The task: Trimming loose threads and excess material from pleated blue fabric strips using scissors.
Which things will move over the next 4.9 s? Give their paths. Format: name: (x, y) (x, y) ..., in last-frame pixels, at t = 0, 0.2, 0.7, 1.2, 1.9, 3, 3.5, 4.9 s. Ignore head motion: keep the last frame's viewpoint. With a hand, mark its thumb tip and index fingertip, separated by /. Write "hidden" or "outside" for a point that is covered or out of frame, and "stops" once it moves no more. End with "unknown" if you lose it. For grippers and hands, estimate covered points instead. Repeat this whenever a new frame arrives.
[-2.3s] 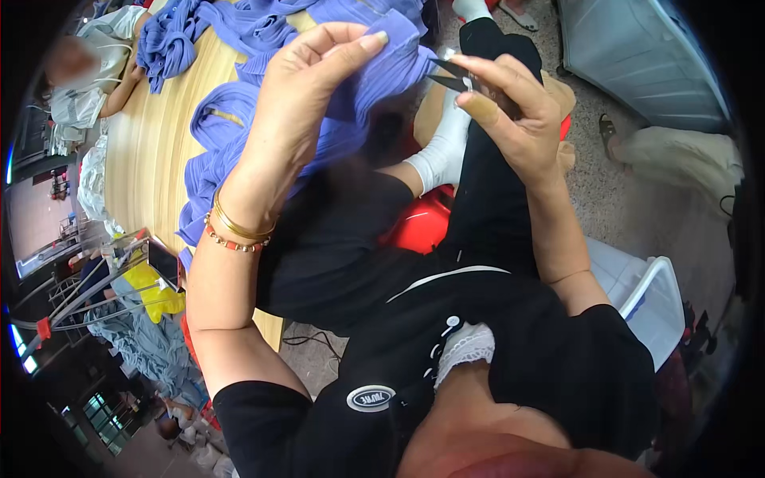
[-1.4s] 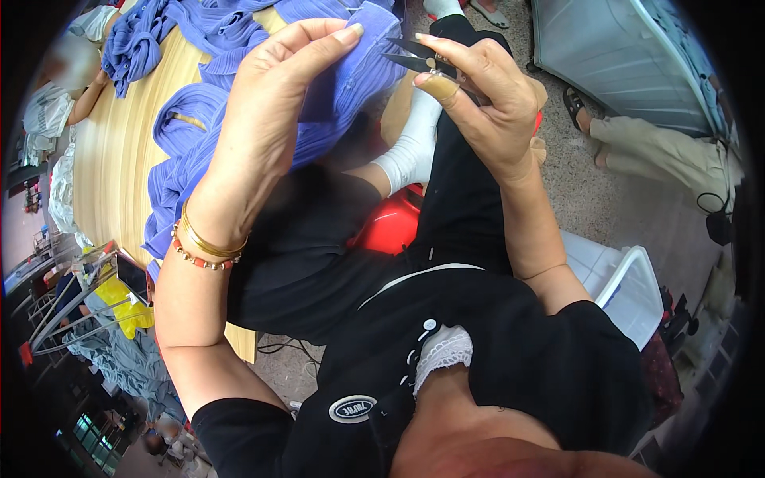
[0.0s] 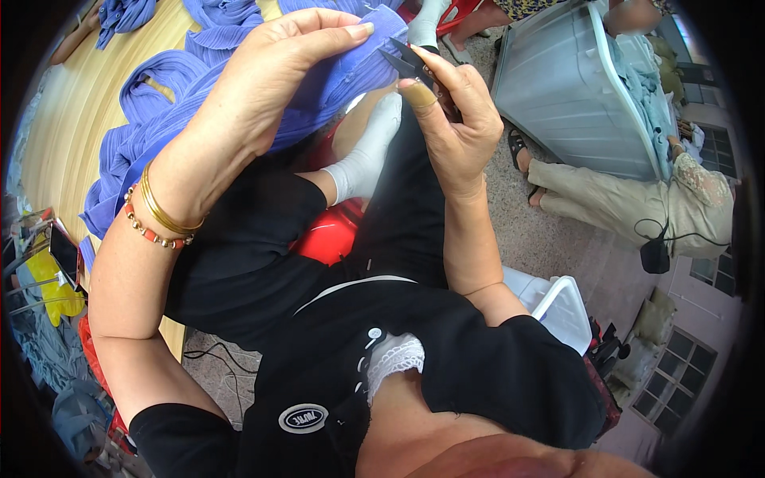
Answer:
black thread snips: (423, 76) (426, 74) (425, 74) (424, 68) (419, 63) (410, 84) (411, 86) (403, 84)
right hand: (391, 91)/(417, 50) (393, 90)/(420, 50) (394, 90)/(423, 48) (390, 85)/(418, 42) (398, 76)/(419, 42) (383, 102)/(402, 61) (386, 106)/(406, 62) (385, 107)/(401, 65)

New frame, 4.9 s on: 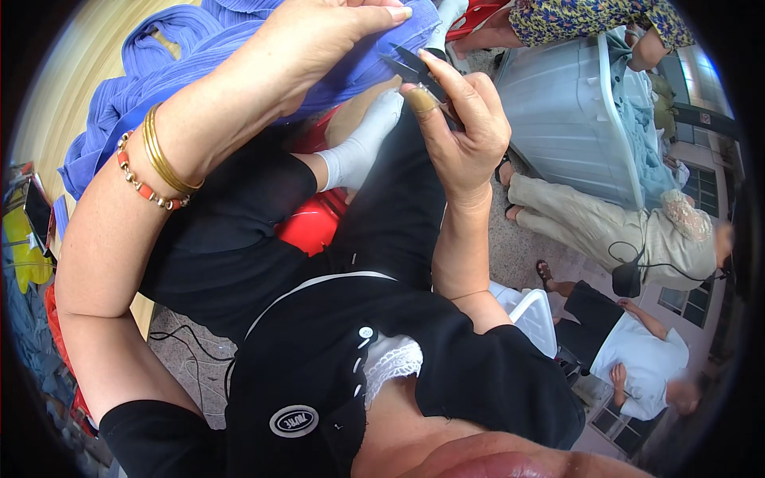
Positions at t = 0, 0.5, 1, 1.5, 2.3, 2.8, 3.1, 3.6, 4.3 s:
pleated blue garment: (335, 81) (334, 83) (334, 82) (334, 81) (301, 96) (295, 75) (291, 75) (291, 73) (257, 84)
black thread snips: (423, 78) (426, 82) (421, 78) (421, 80) (446, 42) (471, 61) (409, 81) (396, 72) (407, 64)
left hand: (400, 8)/(410, 23) (397, 7)/(407, 22) (392, 4)/(402, 17) (385, 8)/(397, 15) (377, 28)/(385, 33) (364, 43)/(364, 53) (361, 23)/(368, 32) (363, 21)/(371, 31) (347, 31)/(346, 43)
right hand: (400, 97)/(426, 59) (403, 98)/(425, 62) (402, 97)/(426, 61) (404, 96)/(425, 63) (418, 49)/(408, 50) (455, 47)/(454, 40) (386, 95)/(406, 60) (378, 87)/(395, 57) (378, 76)/(374, 60)

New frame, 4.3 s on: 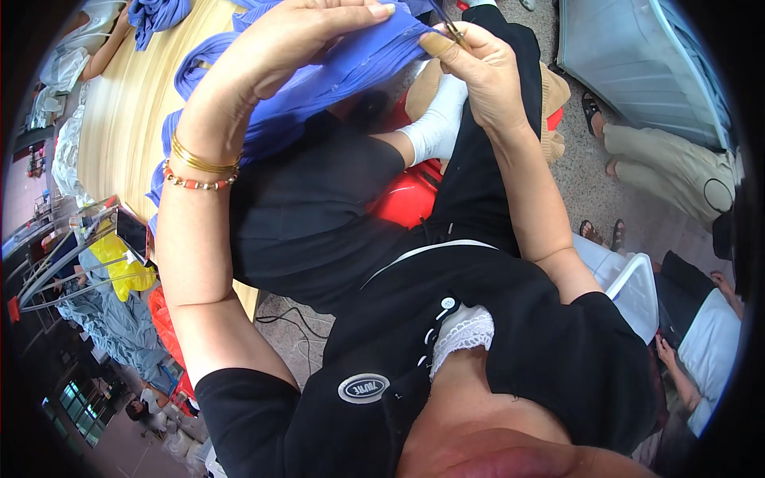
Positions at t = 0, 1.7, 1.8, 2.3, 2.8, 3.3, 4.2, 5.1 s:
pleated blue garment: (313, 84) (286, 89) (286, 88) (291, 80) (289, 77) (291, 70) (270, 104) (274, 107)
black thread snips: (452, 29) (401, 57) (401, 54) (403, 48) (397, 36) (400, 30) (413, 14) (387, 61)
left hand: (376, 14)/(384, 24) (324, 19)/(341, 22) (324, 18)/(341, 22) (325, 17)/(342, 20) (320, 14)/(337, 15) (318, 3)/(337, 3) (297, 35)/(316, 36) (299, 41)/(318, 43)
right hand: (428, 47)/(418, 33) (386, 79)/(388, 38) (385, 77)/(388, 35) (388, 66)/(390, 30) (387, 56)/(381, 28) (384, 50)/(383, 18) (394, 34)/(379, 18) (374, 81)/(370, 44)

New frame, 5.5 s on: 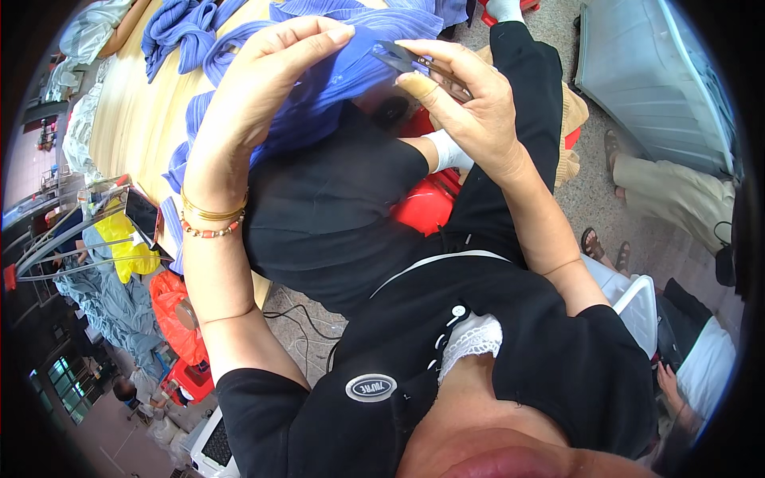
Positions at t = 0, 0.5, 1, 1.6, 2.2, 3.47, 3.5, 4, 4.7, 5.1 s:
pleated blue garment: (313, 96) (312, 98) (317, 94) (296, 105) (273, 168) (262, 180) (262, 180) (265, 182) (269, 175) (259, 176)
black thread snips: (417, 63) (416, 62) (420, 56) (438, 44) (352, 133) (336, 178) (333, 180) (330, 186) (324, 190) (323, 193)
left hand: (346, 35)/(361, 38) (346, 36)/(360, 44) (349, 30)/(364, 35) (232, 103)/(246, 98) (252, 208)/(237, 191) (251, 214)/(248, 195) (256, 219)/(251, 198) (259, 221)/(255, 205) (253, 220)/(248, 217) (258, 219)/(250, 217)
right hand: (403, 85)/(406, 50) (398, 85)/(400, 48) (406, 71)/(401, 38) (422, 82)/(397, 61) (345, 158)/(355, 150) (342, 196)/(312, 170) (338, 197)/(309, 171) (338, 201)/(311, 178) (326, 206)/(301, 184) (321, 209)/(298, 180)

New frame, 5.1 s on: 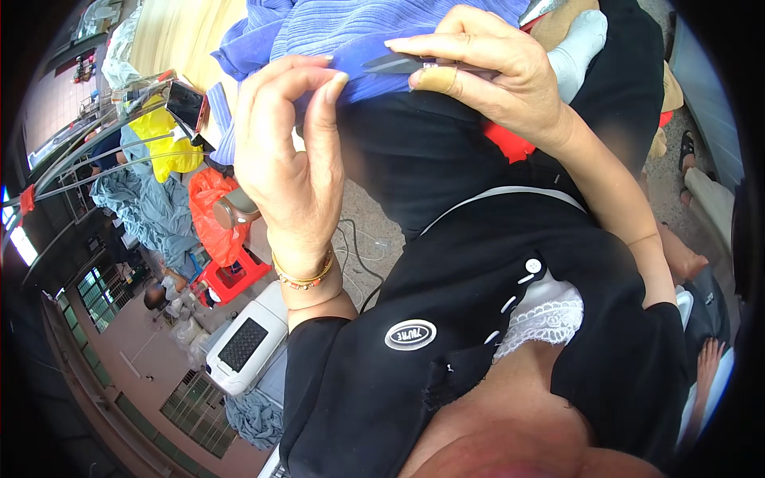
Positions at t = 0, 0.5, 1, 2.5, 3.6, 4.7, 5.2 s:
pleated blue garment: (347, 29) (358, 25) outside (383, 34) (373, 20) outside outside
black thread snips: (428, 65) (435, 77) (415, 74) outside (448, 65) (418, 77) (488, 57)
left hand: (336, 82)/(326, 76) (341, 78)/(329, 76) (339, 77)/(334, 73) (295, 107)/(286, 97) (361, 74)/(346, 72) (360, 74)/(354, 70) (285, 94)/(271, 77)
right hand: (421, 85)/(398, 44) (432, 94)/(404, 57) (422, 96)/(403, 55) (511, 9)/(525, 17) (444, 80)/(427, 52) (431, 92)/(407, 63) (462, 82)/(448, 35)

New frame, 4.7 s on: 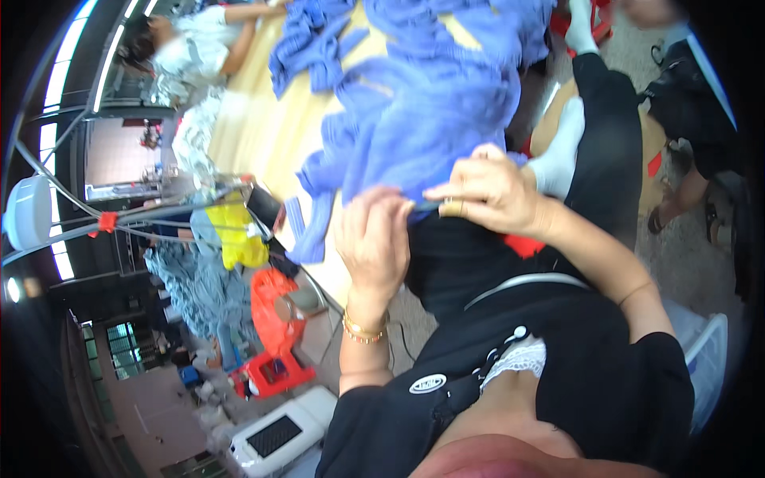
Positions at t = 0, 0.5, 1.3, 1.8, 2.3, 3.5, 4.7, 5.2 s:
pleated blue garment: (412, 134) (414, 135) (419, 129) (414, 161) (418, 167) (408, 141) (412, 164) (417, 155)
black thread snips: (440, 204) (485, 182) (500, 173) (506, 132) (502, 145) (420, 231) (501, 138) (465, 194)
left hand: (404, 205)/(400, 203) (356, 215)/(348, 203) (342, 231)/(344, 234) (360, 215)/(356, 218) (411, 217)/(397, 203) (391, 235)/(393, 231) (371, 219)/(360, 210) (378, 252)/(363, 243)
right hand: (449, 214)/(432, 196) (470, 204)/(458, 171) (477, 193)/(485, 185) (491, 147)/(495, 147) (483, 160)/(490, 159) (436, 239)/(413, 227) (488, 157)/(476, 137) (458, 212)/(460, 190)

